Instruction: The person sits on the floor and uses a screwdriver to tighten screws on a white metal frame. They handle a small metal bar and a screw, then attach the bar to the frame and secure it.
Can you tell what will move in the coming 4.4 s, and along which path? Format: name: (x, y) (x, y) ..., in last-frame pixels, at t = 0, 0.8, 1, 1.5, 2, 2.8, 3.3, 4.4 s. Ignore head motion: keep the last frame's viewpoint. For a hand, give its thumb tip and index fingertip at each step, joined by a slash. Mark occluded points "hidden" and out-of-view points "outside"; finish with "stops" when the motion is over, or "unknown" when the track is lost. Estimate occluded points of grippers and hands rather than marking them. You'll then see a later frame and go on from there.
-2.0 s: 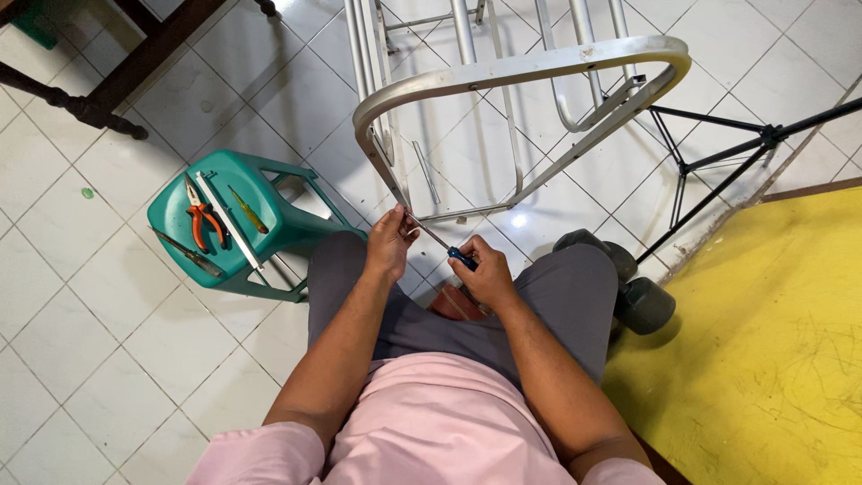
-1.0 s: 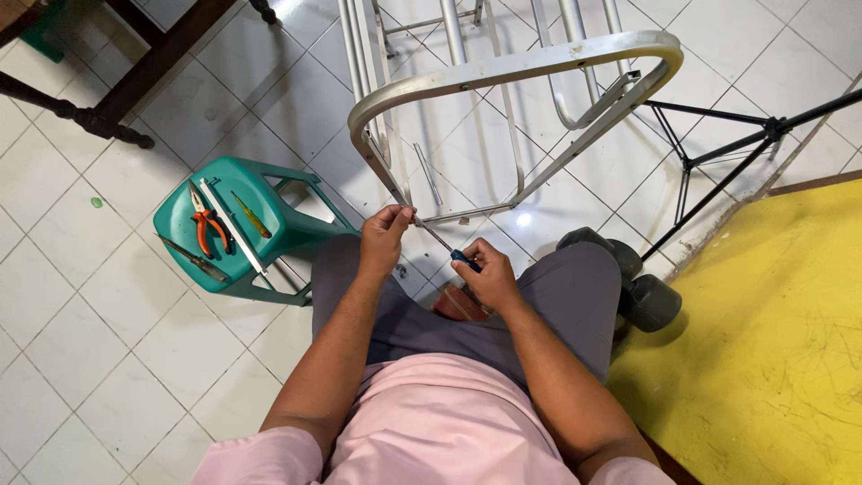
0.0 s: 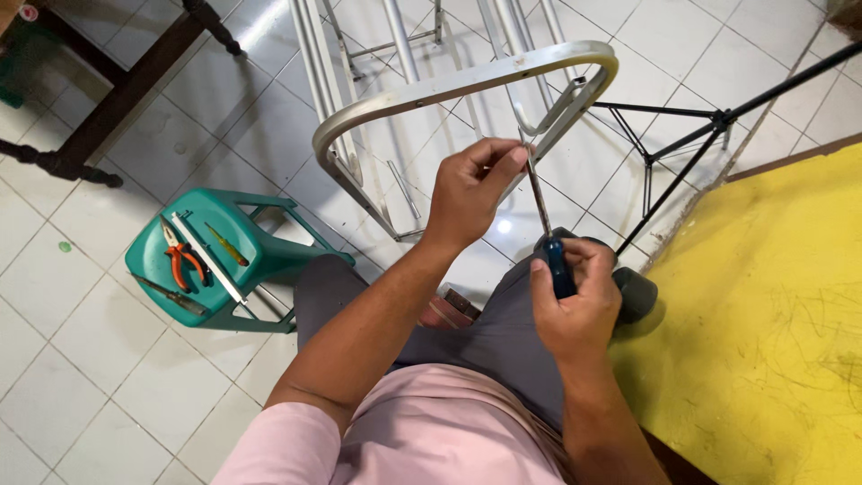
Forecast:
blue-handled screwdriver: (550, 237) (576, 198) (580, 193) (587, 187) (585, 187) (572, 193) (575, 188) (581, 185)
small screw: (525, 147) (529, 82) (533, 81) (542, 88) (541, 77) (542, 79) (540, 80) (545, 75)
left hand: (519, 154)/(528, 151) (529, 105)/(548, 105) (532, 100)/(555, 106) (517, 35)/outside (523, 33)/(529, 4) (522, 40)/(529, 9) (545, 140)/(526, 12) (558, 154)/(530, 13)
right hand: (538, 260)/(565, 247) (573, 227)/(598, 211) (576, 224)/(602, 204) (588, 208)/(610, 204) (588, 201)/(594, 207) (588, 197)/(562, 213) (594, 181)/(561, 203) (587, 188)/(562, 203)

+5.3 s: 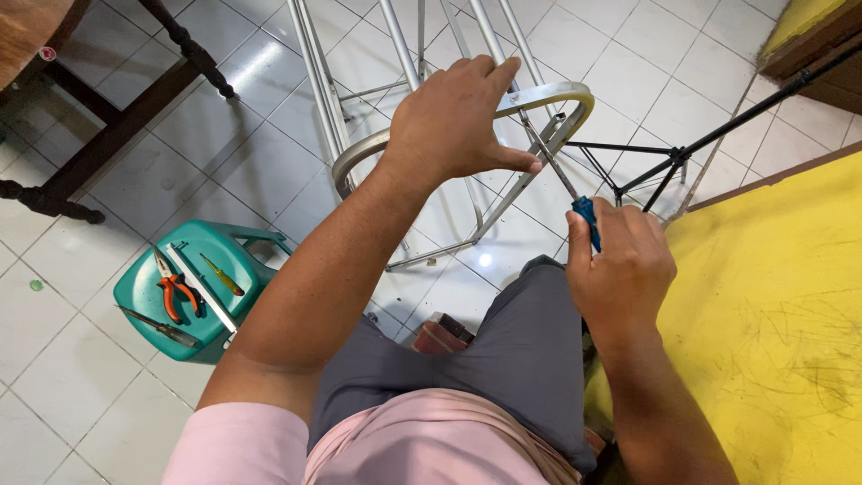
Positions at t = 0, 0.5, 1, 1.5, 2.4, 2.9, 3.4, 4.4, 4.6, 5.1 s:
blue-handled screwdriver: (575, 198) (574, 198) (618, 187) (613, 194) (616, 192) (625, 186) (625, 185) (611, 191) stops
white metal rack frame: (455, 124) (455, 124) (471, 119) stops
left hand: (536, 182)/(508, 61) (521, 162)/(512, 61) (536, 115)/(559, 75) (555, 122)/(555, 82) (557, 126)/(555, 92) (557, 121)/(553, 91) (554, 124)/(552, 93) (538, 119)/(553, 88) (536, 118)/(556, 86) (543, 117)/(558, 81)
right hand: (573, 213)/(592, 208) (574, 218)/(595, 206) (616, 201)/(639, 200) (613, 213)/(627, 204) (623, 206)/(636, 197) (628, 202)/(650, 198) (627, 201)/(649, 190) (607, 211)/(613, 210) (619, 211)/(638, 209) (616, 211)/(635, 201)

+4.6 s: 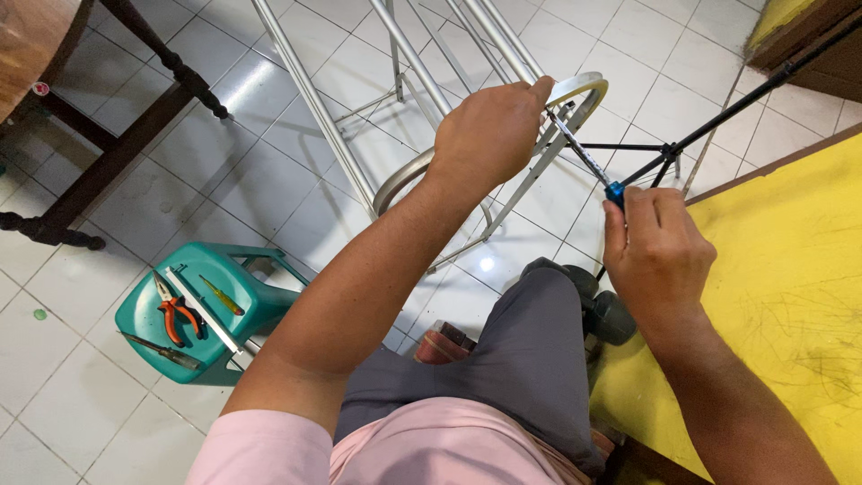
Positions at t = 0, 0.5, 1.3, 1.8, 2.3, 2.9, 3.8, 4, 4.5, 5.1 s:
blue-handled screwdriver: (607, 186) (606, 186) (596, 190) (605, 185) (612, 181) (607, 182) (591, 195) stops
right hand: (610, 207)/(629, 204) (608, 207)/(626, 197) (605, 204)/(604, 214) (608, 199)/(625, 193) (614, 197)/(632, 183) (606, 199)/(626, 186) (588, 204)/(595, 207) (590, 208)/(612, 199) (585, 205)/(590, 202) (612, 196)/(592, 207)

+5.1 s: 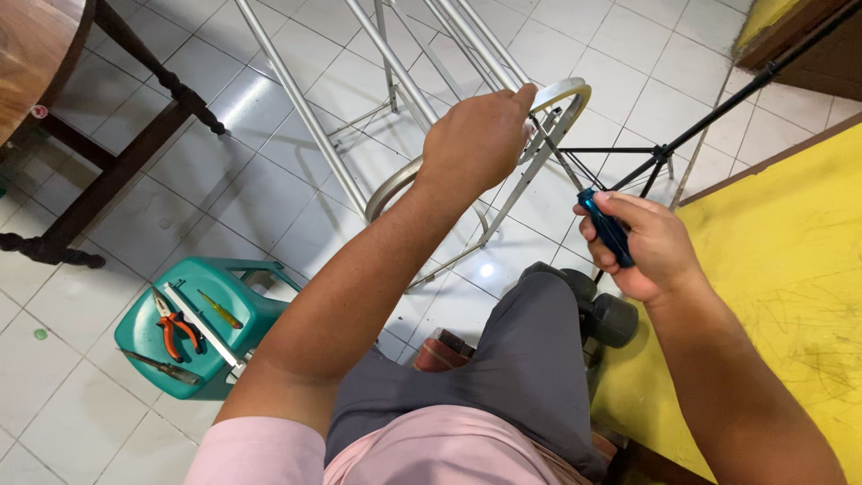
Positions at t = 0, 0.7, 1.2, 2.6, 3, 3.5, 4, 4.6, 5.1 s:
blue-handled screwdriver: (583, 194) (594, 189) (594, 189) (597, 186) (591, 190) (586, 188) (586, 187) (596, 179) (600, 190)
left hand: (526, 133)/(525, 95) (536, 134)/(524, 101) (537, 136)/(524, 105) (540, 139)/(530, 105) (536, 140)/(529, 103) (524, 133)/(529, 98) (520, 133)/(524, 99) (542, 134)/(521, 113) (538, 141)/(524, 108)
right hand: (605, 199)/(586, 210) (600, 209)/(615, 192) (599, 207)/(609, 206) (597, 205)/(616, 198) (599, 194)/(594, 205) (599, 189)/(589, 210) (587, 189)/(591, 199) (608, 206)/(617, 191) (601, 209)/(621, 199)

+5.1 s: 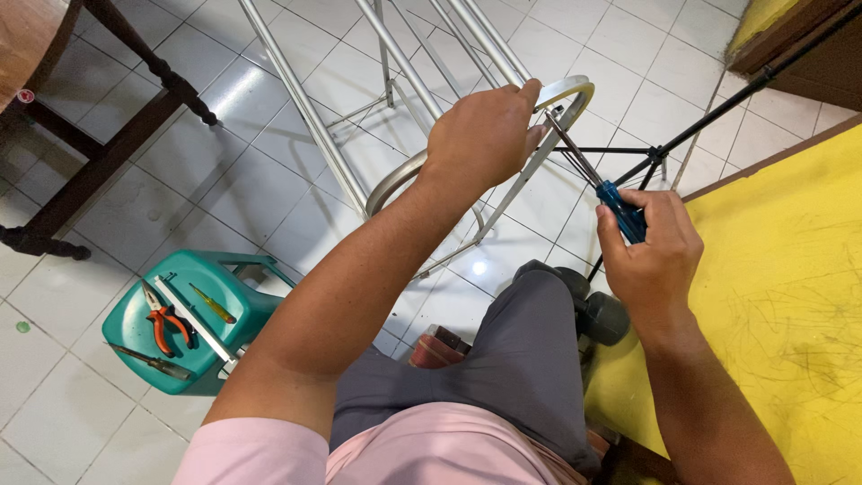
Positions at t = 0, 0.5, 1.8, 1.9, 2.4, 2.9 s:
blue-handled screwdriver: (601, 186) (593, 185) (583, 188) (583, 188) (582, 188) (596, 181)
left hand: (539, 136)/(525, 102) (540, 135)/(524, 101) (533, 136)/(525, 96) (531, 134)/(526, 93) (521, 130)/(529, 86) (520, 135)/(531, 86)
right hand: (602, 205)/(621, 196) (593, 206)/(615, 200) (579, 199)/(597, 200) (589, 193)/(590, 206) (581, 199)/(592, 206) (586, 185)/(611, 197)

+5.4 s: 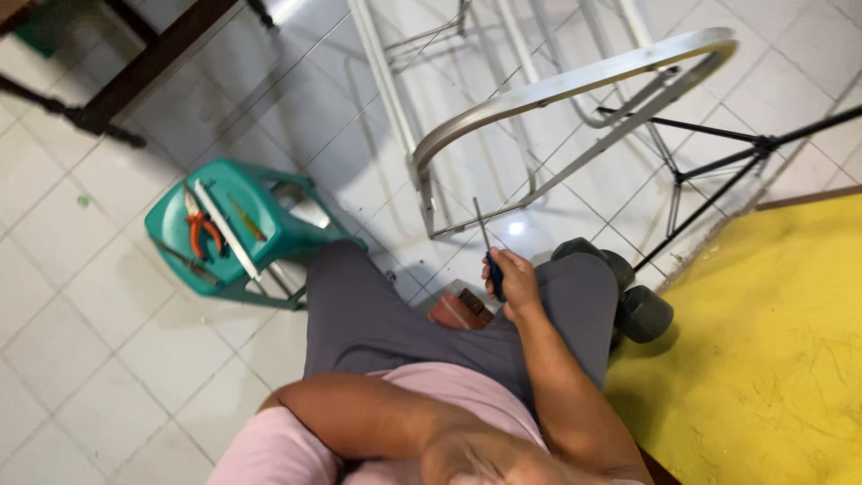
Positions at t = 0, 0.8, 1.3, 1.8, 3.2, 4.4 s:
blue-handled screwdriver: (489, 252) (487, 256) (486, 259) (478, 267) (553, 221) (549, 234)
small flat metal bar: (226, 229) (227, 211) (230, 213) (251, 214) (449, 268) (499, 241)
left hand: outside (263, 249)/(249, 255) (262, 247)/(250, 254) (283, 253)/(280, 253) (377, 294)/(410, 296) (418, 192)/(413, 148)
right hand: (494, 250)/(486, 262) (490, 252)/(484, 266) (487, 255)/(483, 268) (473, 269)/(477, 279) (534, 223)/(528, 215) (547, 227)/(530, 226)

